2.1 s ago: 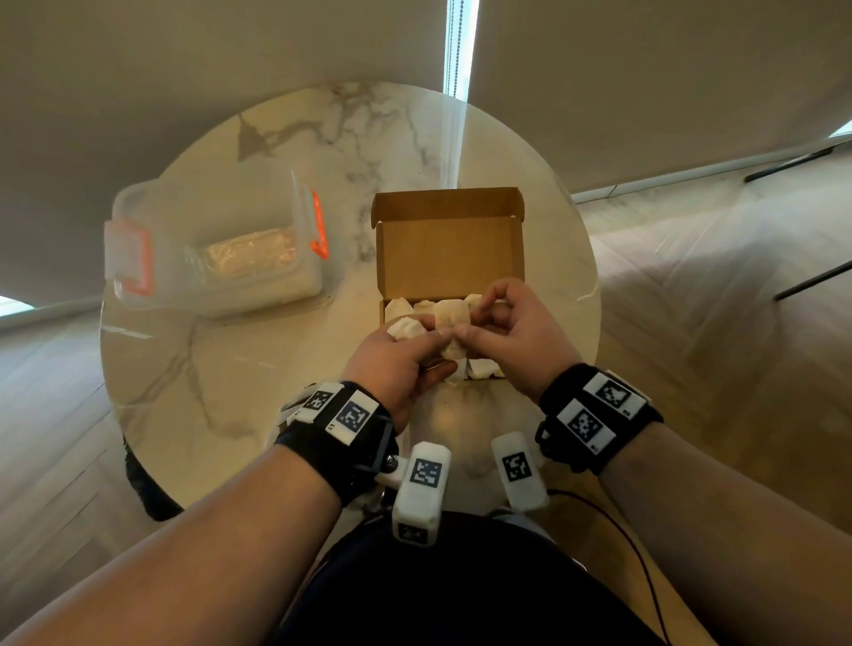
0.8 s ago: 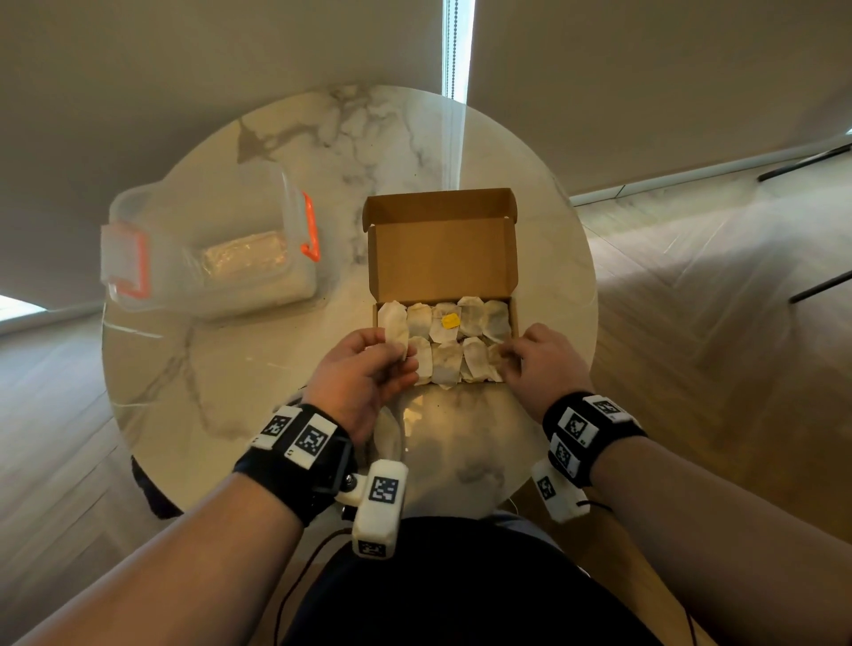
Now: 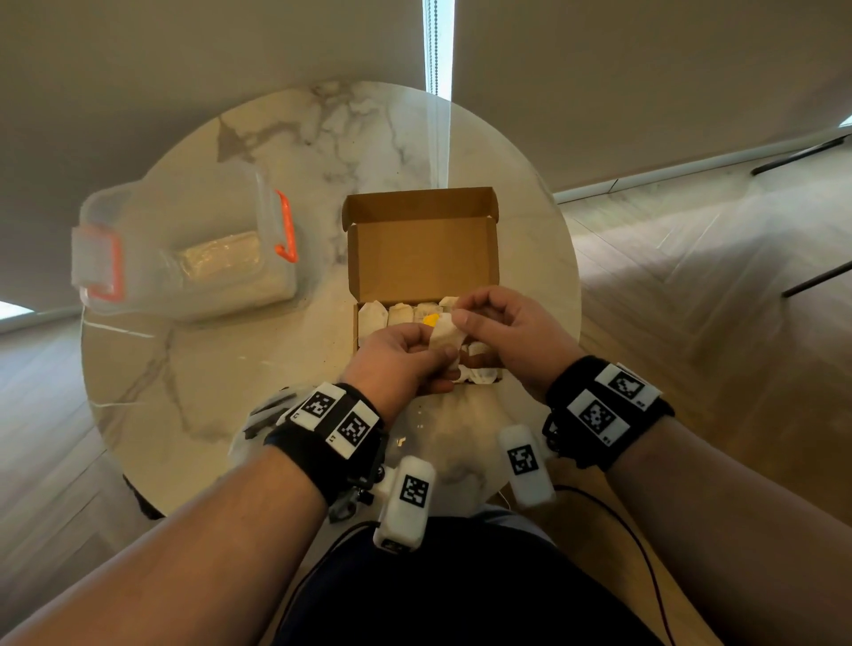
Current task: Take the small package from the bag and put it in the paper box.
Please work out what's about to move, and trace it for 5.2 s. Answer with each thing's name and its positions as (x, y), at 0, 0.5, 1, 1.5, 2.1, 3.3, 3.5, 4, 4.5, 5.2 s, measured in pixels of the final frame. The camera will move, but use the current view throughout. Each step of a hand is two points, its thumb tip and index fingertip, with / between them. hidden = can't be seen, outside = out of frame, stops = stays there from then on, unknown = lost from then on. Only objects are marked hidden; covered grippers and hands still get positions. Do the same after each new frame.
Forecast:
translucent plastic bag: (266, 421) (266, 421) (266, 421) (266, 421) (281, 477) (305, 449) (314, 446) (350, 440) stops
white tea bag: (446, 332) (463, 320) (477, 319) stops
bunch of tea bags: hidden hidden hidden hidden hidden (298, 456) (310, 454) (299, 439) (281, 383) (373, 321)
left hand: (451, 351)/(451, 346) (469, 349)/(454, 342) (434, 380)/(451, 359) (433, 387)/(454, 359) (248, 439)/(275, 424) (259, 449)/(262, 440) (256, 446)/(256, 438) (195, 403)/(207, 377) (261, 393)/(320, 375) (383, 333)/(375, 321)
right hand: (453, 321)/(455, 315) (473, 333)/(489, 302) (486, 322)/(479, 315) (481, 320)/(476, 318) (354, 454)/(352, 450) (282, 470)/(282, 435) (303, 464)/(300, 442) (289, 453)/(291, 425) (273, 408)/(283, 365) (378, 358)/(379, 294)

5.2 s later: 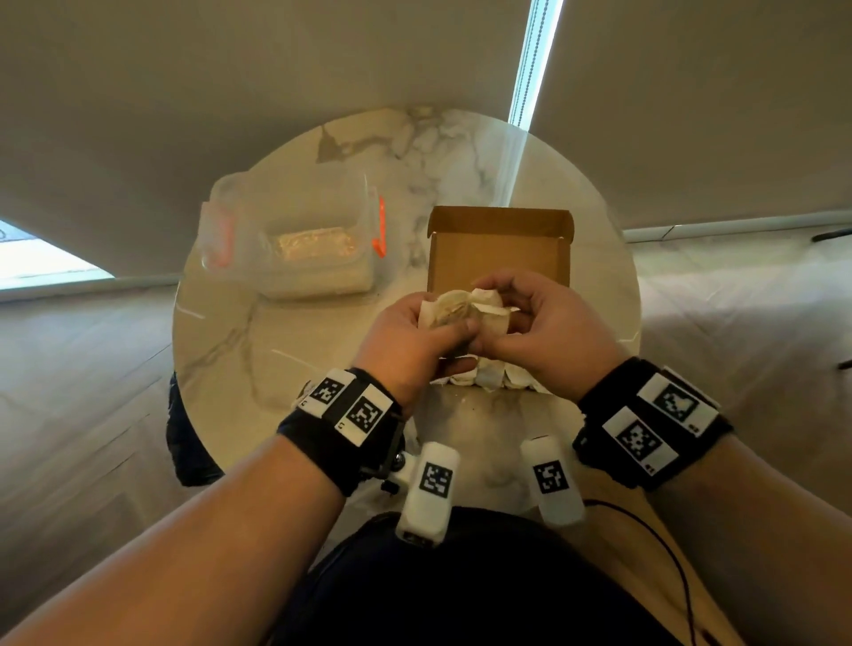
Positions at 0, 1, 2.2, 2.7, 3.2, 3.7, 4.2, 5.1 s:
bunch of tea bags: (466, 313) (363, 300) (378, 315) (383, 327) (366, 341) (387, 300) (382, 316) (404, 318)
white tea bag: hidden (483, 317) (435, 321) (439, 323) stops
white tea bag: hidden hidden hidden (435, 317) (437, 362) stops
white tea bag: hidden hidden hidden hidden hidden (416, 318) (484, 302) hidden
left hand: (473, 325)/(463, 314) (371, 303)/(375, 294) (384, 325)/(384, 310) (397, 329)/(398, 324) (364, 344)/(370, 337) (402, 314)/(400, 295) (390, 319)/(392, 319) (410, 328)/(408, 323)
right hand: (469, 345)/(475, 289) (487, 309)/(495, 292) (427, 311)/(431, 309) (442, 328)/(457, 311) (442, 364)/(439, 353) (435, 302)/(422, 315) (489, 309)/(511, 296) (436, 297)/(436, 313)

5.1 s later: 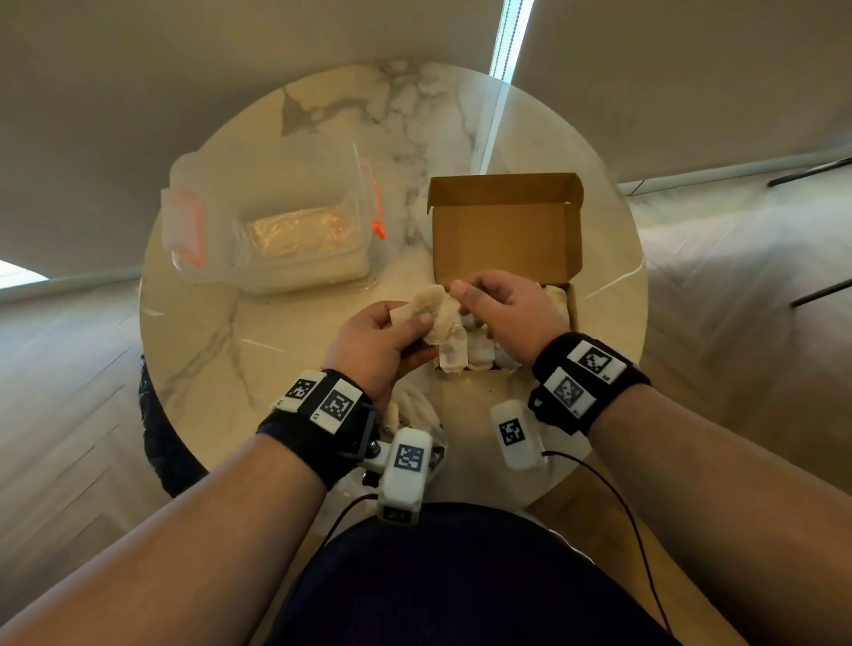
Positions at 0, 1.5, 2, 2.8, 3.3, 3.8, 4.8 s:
translucent plastic bag: (414, 416) (414, 416) (414, 416) (414, 416) (354, 508) (332, 520) (370, 464)
white tea bag: (447, 318) hidden (478, 344) stops
white tea bag: hidden (448, 329) (530, 314) (507, 345) stops
left hand: (428, 318)/(425, 312) (434, 345)/(437, 319) (462, 363)/(463, 337) (459, 360)/(461, 343) (334, 441)/(346, 415) (332, 454)/(335, 468) (350, 435)/(362, 433)
right hand: (455, 282)/(454, 299) (469, 320)/(476, 320) (537, 321)/(541, 307) (506, 348)/(503, 328) (421, 460)/(450, 443) (381, 450)/(394, 435) (361, 451)/(384, 421)

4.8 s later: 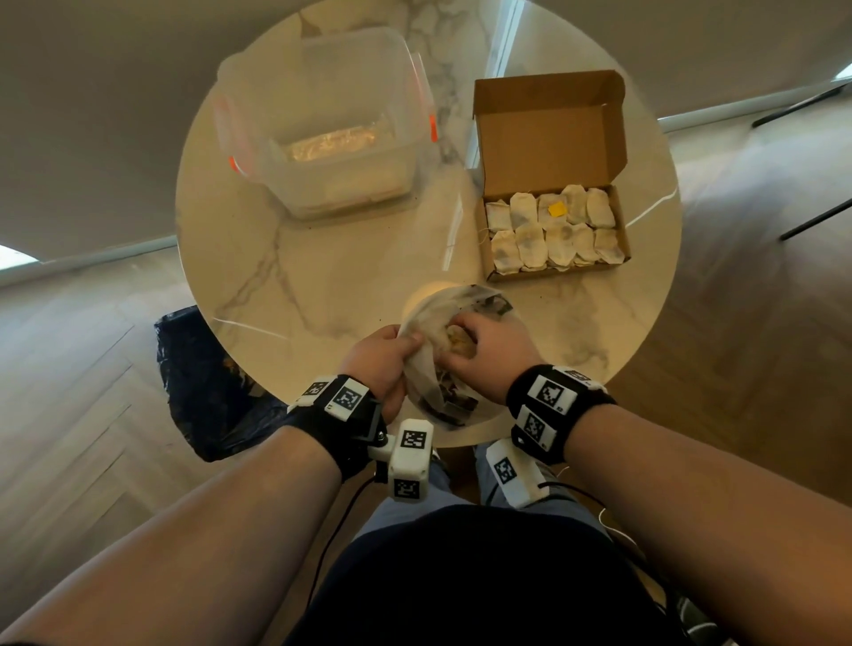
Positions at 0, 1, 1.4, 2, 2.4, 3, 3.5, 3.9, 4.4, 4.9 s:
translucent plastic bag: (450, 353) (450, 344) (440, 340) (503, 313) stops
bunch of tea bags: (459, 338) (448, 352) (479, 304) (522, 214) (572, 192) (531, 225) (516, 223) (550, 173) (506, 219) (518, 223)
tea bag with yellow tag: hidden hidden hidden (584, 249) (600, 180) (613, 230) (583, 238) (584, 243) stops
white tea bag: hidden hidden hidden hidden hidden hidden hidden (588, 202) (623, 216) (608, 241)
left hand: (416, 341)/(426, 340) (404, 351)/(413, 339) (394, 313)/(382, 306) (513, 216)/(530, 218) (611, 200)/(598, 198) (540, 235)/(529, 220) (526, 235)/(515, 216) (573, 190)/(559, 183) (505, 221)/(515, 216) (513, 223)/(521, 222)
right hand: (433, 350)/(447, 326) (428, 375)/(435, 341) (472, 319)/(469, 306) (576, 213)/(557, 201) (614, 165)/(603, 158) (614, 223)/(624, 203) (586, 238)/(584, 225) (591, 198)/(587, 181) (629, 208)/(638, 194) (606, 238)/(615, 234)

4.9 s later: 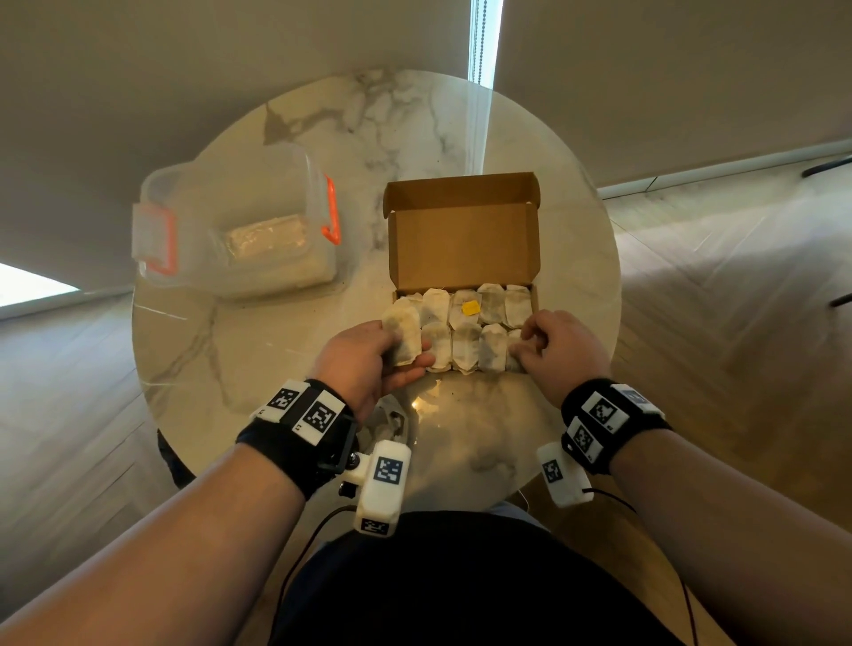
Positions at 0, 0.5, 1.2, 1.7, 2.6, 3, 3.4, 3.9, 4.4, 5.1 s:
translucent plastic bag: (386, 421) (386, 421) (386, 421) (386, 421) (386, 421) (386, 421) (386, 421) (353, 455) (360, 486) (394, 439)
bunch of tea bags: (403, 332) (436, 324) (457, 328) hidden hidden hidden hidden hidden hidden hidden
white tea bag: hidden hidden hidden (415, 341) (483, 308) (493, 304) stops
left hand: (394, 334)/(410, 329) (422, 332)/(439, 327) (458, 336)/(461, 330) (416, 355)/(420, 343) (482, 328)/(474, 313) (408, 363)/(421, 355) (389, 358)/(401, 346) (303, 434)/(295, 388) (319, 423)/(327, 400) (332, 463)/(329, 465)
right hand: (515, 343)/(524, 339) (515, 355)/(512, 356) (499, 328)/(511, 319) (523, 309)/(520, 300) (489, 321)/(494, 312) (500, 310)/(496, 298) (492, 307)/(491, 302) (375, 465)/(408, 440) (350, 464)/(351, 458) (331, 506)/(364, 426)

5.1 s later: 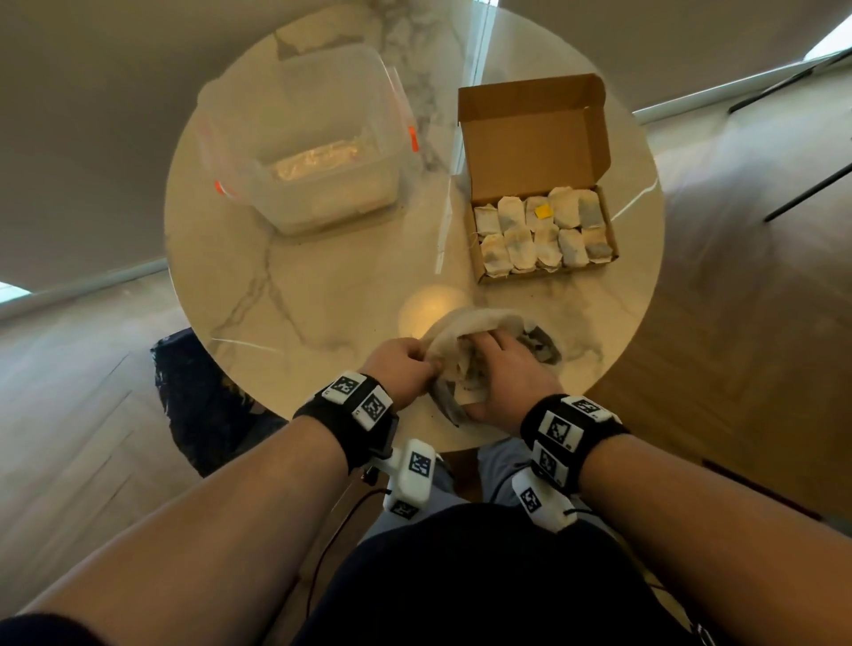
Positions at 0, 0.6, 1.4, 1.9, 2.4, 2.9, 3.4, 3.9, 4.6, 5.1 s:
translucent plastic bag: (477, 353) (463, 357) (446, 368) (433, 358) (430, 349) (431, 348) (459, 344) stops
bunch of tea bags: hidden hidden (459, 355) (507, 318) (451, 356) (485, 326) (507, 285) (578, 244) (584, 195) (545, 173)
white tea bag: hidden hidden hidden hidden hidden hidden (458, 296) (501, 250) (489, 214) hidden
left hand: (448, 367)/(440, 373) (416, 364)/(427, 357) (415, 342)/(423, 340) (394, 336)/(403, 336) (394, 337)/(405, 334) (392, 323)/(395, 326) (430, 276)/(416, 251) (495, 257)/(489, 241) (490, 217)/(491, 212) (583, 202)/(542, 145)
right hand: (453, 409)/(464, 333) (451, 398)/(453, 335) (437, 378)/(441, 340) (493, 317)/(494, 298) (449, 359)/(443, 348) (466, 346)/(469, 328) (477, 312)/(480, 284) (552, 247)/(550, 232) (579, 176)/(565, 184) (562, 142)/(526, 166)

